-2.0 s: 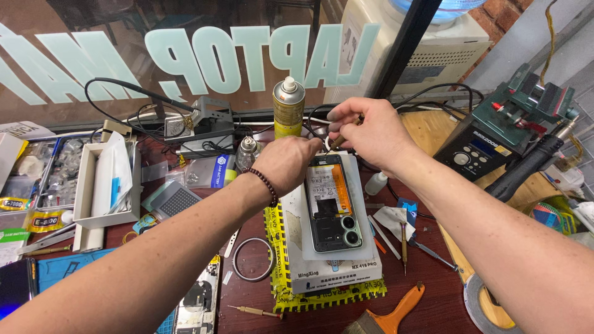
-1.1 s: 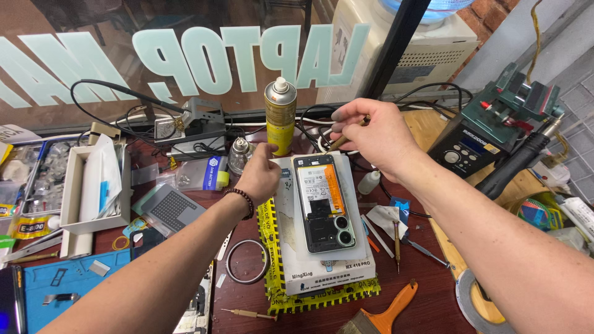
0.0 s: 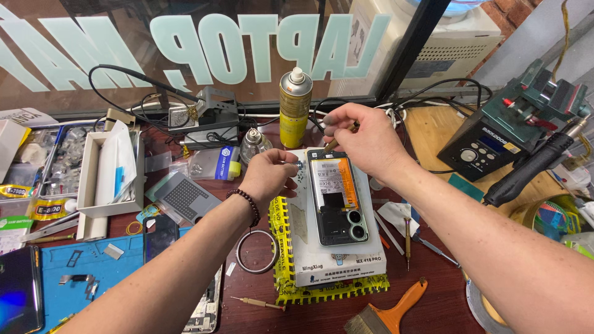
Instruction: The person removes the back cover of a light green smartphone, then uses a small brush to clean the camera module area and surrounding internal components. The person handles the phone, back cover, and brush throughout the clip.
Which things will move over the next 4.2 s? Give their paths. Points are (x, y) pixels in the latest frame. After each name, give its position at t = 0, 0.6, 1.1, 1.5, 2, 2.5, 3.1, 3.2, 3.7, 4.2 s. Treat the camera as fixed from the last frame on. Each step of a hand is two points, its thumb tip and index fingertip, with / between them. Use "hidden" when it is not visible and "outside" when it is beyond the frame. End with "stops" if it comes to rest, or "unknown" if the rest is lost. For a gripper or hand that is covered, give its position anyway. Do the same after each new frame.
small brass precision screwdriver: (341, 136) (327, 139) (323, 143) (321, 143) (321, 142) (317, 140) (317, 141) (317, 138) (321, 133) (323, 137)
left hand: (297, 169)/(296, 163) (311, 178)/(303, 169) (319, 188)/(306, 197) (313, 184)/(306, 195) (305, 187)/(304, 195) (309, 174)/(304, 174) (308, 183)/(303, 190) (313, 181)/(306, 190) (301, 176)/(300, 176) (312, 160)/(312, 156)
right hand: (336, 130)/(326, 123) (321, 136)/(325, 130) (323, 129)/(322, 131) (313, 131)/(319, 131) (312, 132)/(309, 125) (300, 129)/(302, 126) (308, 131)/(295, 128) (310, 131)/(291, 128) (318, 126)/(298, 118) (323, 131)/(305, 120)

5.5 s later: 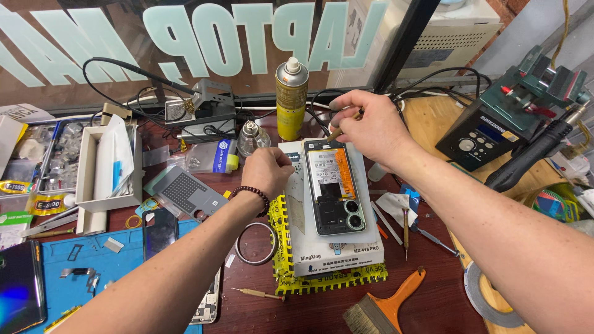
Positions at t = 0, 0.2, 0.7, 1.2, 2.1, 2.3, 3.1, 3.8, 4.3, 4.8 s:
small brass precision screwdriver: (343, 128) (342, 127) (326, 129) (327, 123) (328, 125) (333, 122) (341, 124) (340, 124) (326, 127) (323, 123)
left hand: (289, 169)/(286, 167) (291, 172)/(292, 167) (291, 173)/(294, 168) (286, 162)/(288, 157) (314, 153)/(311, 144) (312, 154)/(311, 144) (312, 150)/(314, 141) (283, 160)/(286, 155) (291, 169)/(294, 159) (291, 158)/(291, 152)
right hand: (341, 119)/(332, 108) (340, 119)/(329, 110) (325, 120)/(312, 111) (321, 122)/(298, 110) (325, 120)/(307, 110) (331, 119)/(311, 111) (338, 118)/(323, 106) (337, 116)/(326, 105) (325, 124)/(311, 113) (314, 116)/(300, 111)

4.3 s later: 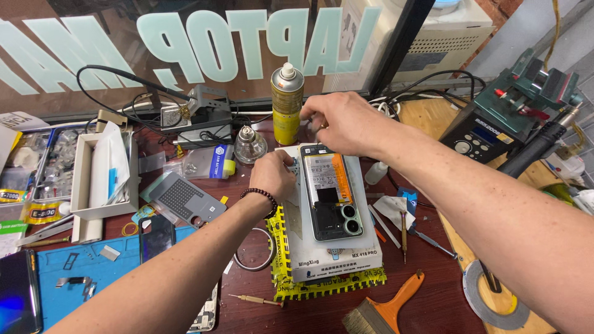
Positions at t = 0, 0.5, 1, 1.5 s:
small brass precision screwdriver: (322, 132) (319, 128) (321, 125) (330, 123)
left hand: (288, 173)/(290, 163) (288, 163)/(288, 157) (302, 152)/(300, 144) (307, 154)/(307, 145)
right hand: (320, 129)/(307, 118) (310, 120)/(296, 116) (311, 118)/(294, 112) (331, 118)/(314, 108)

